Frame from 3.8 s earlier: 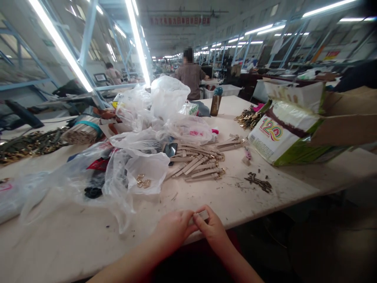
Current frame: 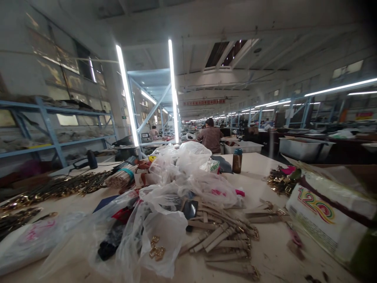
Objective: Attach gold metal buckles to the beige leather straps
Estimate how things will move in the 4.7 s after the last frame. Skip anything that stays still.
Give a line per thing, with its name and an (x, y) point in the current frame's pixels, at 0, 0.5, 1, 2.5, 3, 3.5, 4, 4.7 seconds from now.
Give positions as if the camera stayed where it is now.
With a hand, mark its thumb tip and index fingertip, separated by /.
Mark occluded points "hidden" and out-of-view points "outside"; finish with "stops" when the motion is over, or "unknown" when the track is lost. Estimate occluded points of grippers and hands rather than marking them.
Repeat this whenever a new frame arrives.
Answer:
right hand: (213, 128)/(203, 135) (223, 126)/(207, 135) outside outside outside outside outside outside

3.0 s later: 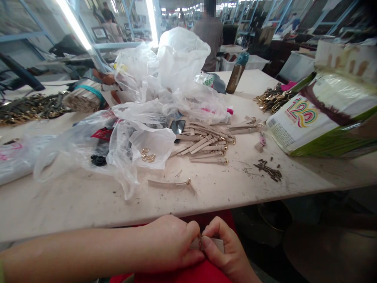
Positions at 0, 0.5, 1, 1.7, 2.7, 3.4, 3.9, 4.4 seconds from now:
beige leather strap with gold buckle: (206, 244) (198, 235) (189, 175) hidden (173, 181) stops
beige leather strap with gold buckle: hidden hidden hidden (224, 187) (205, 230) (202, 224) (202, 217) (195, 214)
left hand: (199, 256)/(190, 245) (189, 241)/(180, 235) (196, 174)/(193, 168) (220, 186)/(217, 193) (203, 241)/(200, 235) (200, 239)/(191, 226) (197, 229)/(198, 218) (189, 221)/(189, 217)
right hand: (203, 237)/(207, 243) (241, 220)/(248, 234) (235, 198)/(238, 194) (235, 195)/(234, 186) (207, 220)/(212, 229) unknown

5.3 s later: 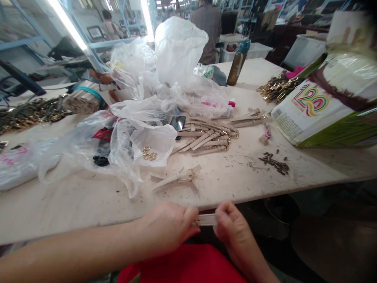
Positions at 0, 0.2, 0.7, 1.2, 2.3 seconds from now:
beige leather strap with gold buckle: (201, 219) (186, 172) (176, 170) hidden hidden
left hand: (192, 225)/(183, 220) (183, 178)/(183, 172) (204, 145)/(202, 144) (205, 144)/(205, 141) (206, 148)/(210, 150)
right hand: (227, 208)/(232, 220) (252, 191)/(254, 197) (241, 185)/(237, 189) (225, 126)/(230, 124) (249, 145)/(233, 150)

